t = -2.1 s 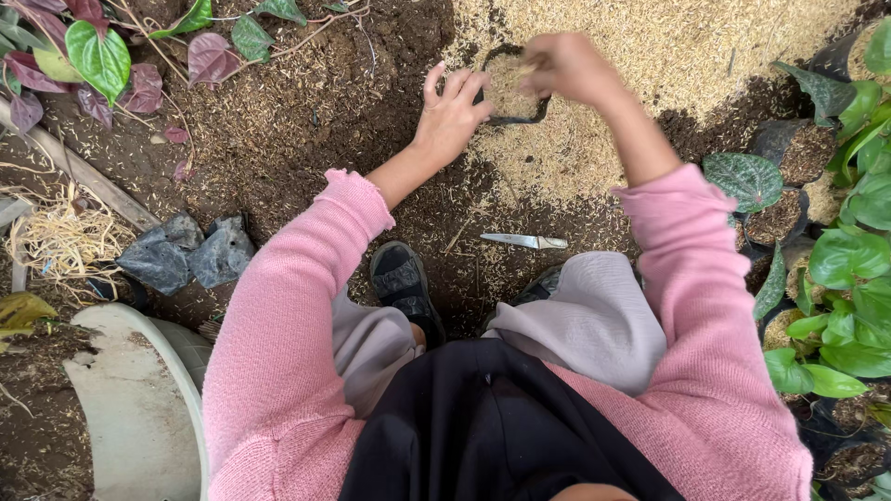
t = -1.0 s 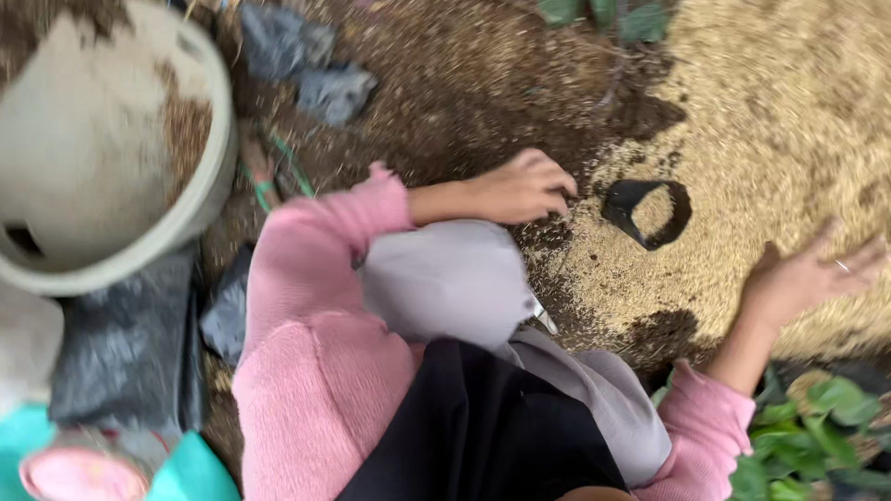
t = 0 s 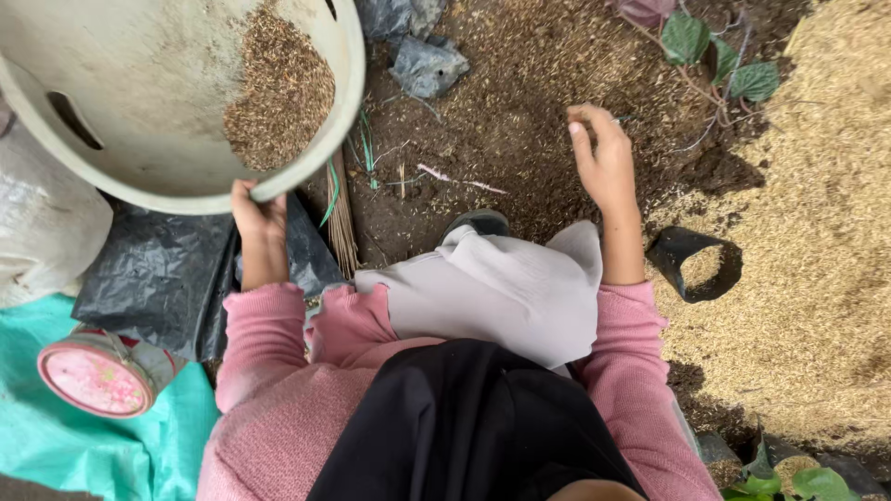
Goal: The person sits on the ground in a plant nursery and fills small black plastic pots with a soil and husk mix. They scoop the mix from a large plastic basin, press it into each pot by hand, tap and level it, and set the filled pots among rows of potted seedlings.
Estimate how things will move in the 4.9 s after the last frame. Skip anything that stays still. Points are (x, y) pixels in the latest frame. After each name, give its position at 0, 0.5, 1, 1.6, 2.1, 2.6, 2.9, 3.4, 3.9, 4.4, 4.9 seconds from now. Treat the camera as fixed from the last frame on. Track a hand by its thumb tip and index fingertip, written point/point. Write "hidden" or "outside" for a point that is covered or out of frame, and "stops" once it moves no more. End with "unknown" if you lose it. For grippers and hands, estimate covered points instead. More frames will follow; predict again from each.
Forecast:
large pale broken plastic basin: (174, 84) (346, 46) (521, 75) (517, 87) (522, 93) (528, 100) (513, 101) (511, 105) (482, 75) (477, 16) outside
left hand: (244, 175)/(248, 173) (335, 153)/(323, 135) (434, 181)/(430, 157) (430, 186)/(426, 162) (436, 194)/(432, 168) (434, 198)/(429, 174) (429, 196)/(424, 174) (425, 196)/(422, 174) (412, 186)/(405, 162) (389, 156)/(385, 124) (395, 154)/(395, 119)
right hand: (573, 124)/(572, 112) (537, 124)/(537, 98) (464, 120)/(502, 68) (469, 118)/(486, 88) (422, 117)/(450, 68) (462, 108)/(475, 74) (498, 96)/(526, 94) (544, 84)/(536, 81) (567, 132)/(555, 127) (696, 281)/(696, 274) (626, 256)/(656, 243)

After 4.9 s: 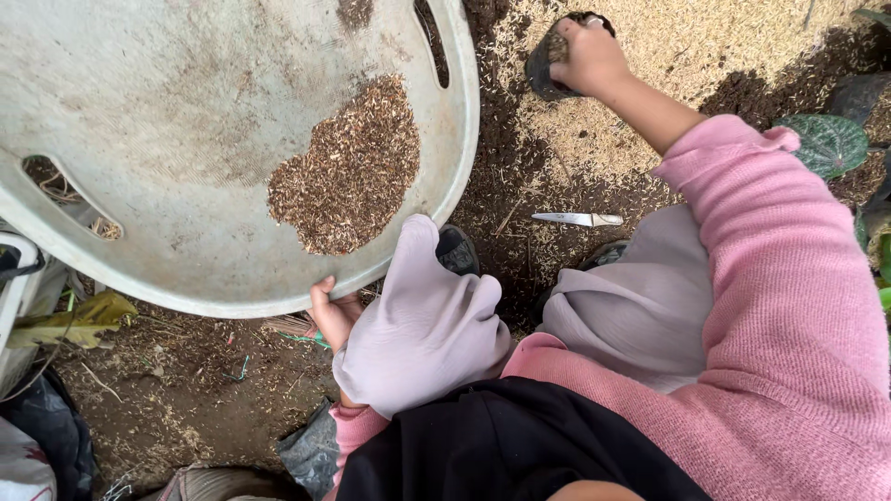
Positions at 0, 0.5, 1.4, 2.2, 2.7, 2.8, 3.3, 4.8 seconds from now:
small black plastic pot: (560, 58) (560, 58) (560, 58) (560, 58) (560, 58) (560, 58) (569, 61) (580, 78)
large pale broken plastic basin: (223, 139) (219, 139) (345, 99) (318, 108) (256, 117) (249, 116) (262, 122) (326, 126)
left hand: (327, 282)/(307, 262) (322, 282)/(306, 263) (371, 215)/(352, 201) (365, 223)/(346, 207) (336, 241)/(320, 226) (332, 241)/(318, 224) (338, 243)/(323, 227) (362, 233)/(348, 218)
right hand: (554, 72)/(557, 30) (571, 75)/(564, 50) (426, 158)/(412, 102) (404, 117)/(389, 96) (580, 31)/(574, 21) (574, 38)/(577, 5) (577, 77)/(582, 64) (560, 10)/(552, 13)

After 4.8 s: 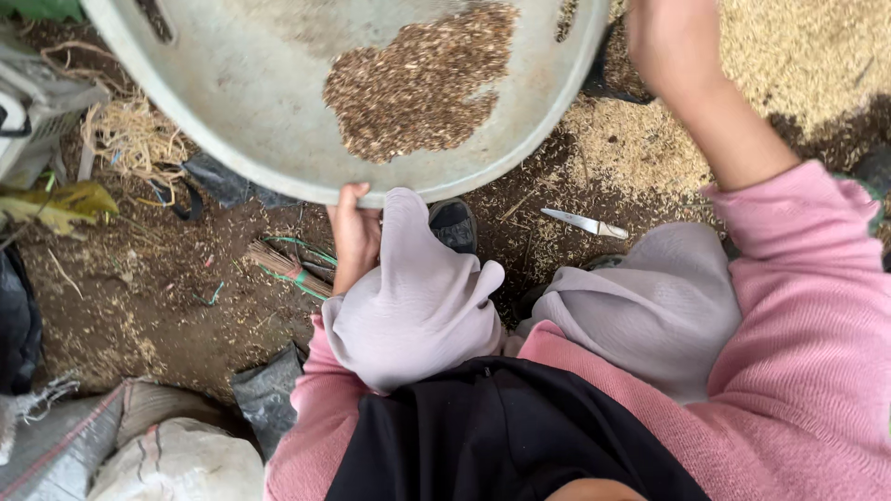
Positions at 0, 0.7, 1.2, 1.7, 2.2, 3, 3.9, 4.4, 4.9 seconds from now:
small black plastic pot: (617, 67) (617, 67) (617, 67) (621, 57) (618, 56) (625, 60) (650, 54) stops
large pale broken plastic basin: (348, 67) (456, 62) (327, 65) (292, 45) (266, 49) (141, 207) (168, 184) (366, 74) (339, 78)
left hand: (360, 186)/(349, 168) (401, 174)/(383, 151) (360, 184)/(343, 167) (336, 190)/(323, 172) (318, 199)/(310, 179) (239, 349)/(231, 323) (287, 289)/(283, 284) (372, 200)/(344, 178) (365, 203)/(344, 185)
right hand: (613, 4)/(606, 6) (458, 144)/(445, 125) (583, 54)/(569, 36) (644, 60)/(638, 41) (655, 48)/(631, 41) (676, 50)/(654, 55) (561, 28)/(539, 26) (411, 139)/(375, 86) (434, 88)/(420, 72)

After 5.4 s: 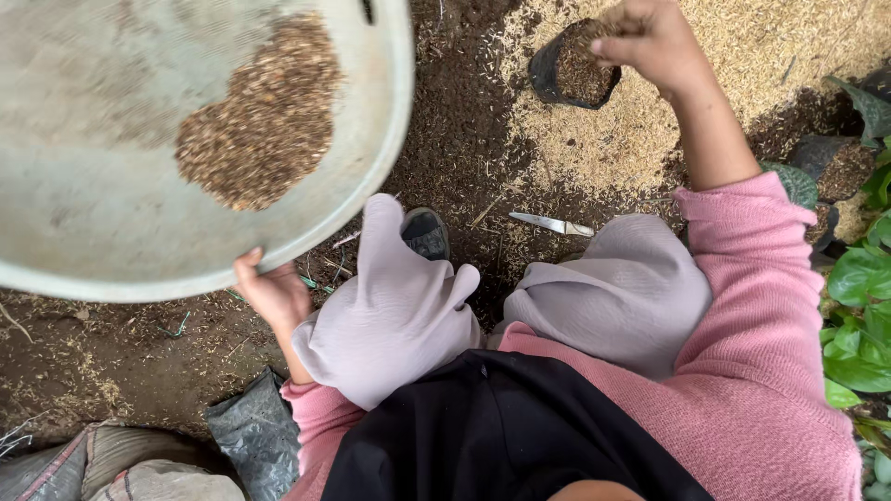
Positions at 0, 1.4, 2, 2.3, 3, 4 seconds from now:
small black plastic pot: (575, 65) (575, 65) (575, 65) (575, 65) (577, 68) (614, 107)
large pale broken plastic basin: (181, 125) (53, 359) (86, 387) (117, 362) stops
left hand: (255, 252)/(239, 235) (215, 416)/(204, 397) (242, 387)/(246, 370) (232, 364)/(259, 333) (562, 86)/(539, 88) (592, 100)/(557, 111)
right hand: (590, 43)/(592, 28) outside (481, 86)/(458, 92) (415, 161)/(421, 154) (605, 38)/(621, 23) (633, 103)/(623, 118)

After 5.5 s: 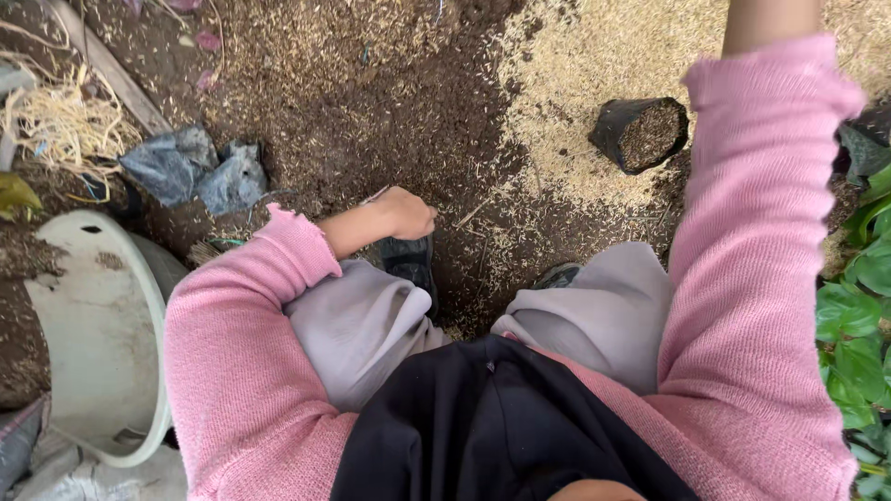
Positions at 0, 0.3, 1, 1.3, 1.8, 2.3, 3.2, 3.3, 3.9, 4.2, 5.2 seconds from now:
small black plastic pot: (639, 134) (639, 134) (646, 159) (655, 229) (664, 233) (655, 214) stops
left hand: (429, 224)/(424, 221) (428, 234)/(419, 227) (438, 243)/(424, 231) (428, 240)/(413, 226) (429, 235)/(414, 220) (442, 225)/(429, 208) (561, 79)/(580, 2) outside outside unknown

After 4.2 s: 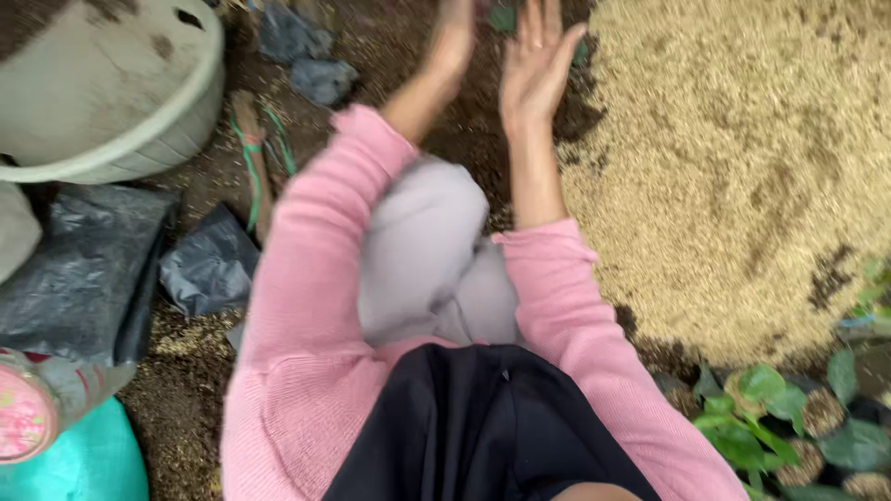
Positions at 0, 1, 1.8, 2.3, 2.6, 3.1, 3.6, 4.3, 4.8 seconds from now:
small black plastic pot: (323, 81) (323, 81) (385, 61) (441, 81) (417, 81) (457, 156) (528, 255) (500, 258) (486, 266)
right hand: (587, 18)/outside (561, 59)/(553, 54) (458, 82)/(474, 65) (484, 88)/(493, 50) (450, 94)/(452, 58) (490, 157)/(493, 136) (557, 249)/(563, 251) (576, 202)/(593, 191) (565, 207)/(608, 206)

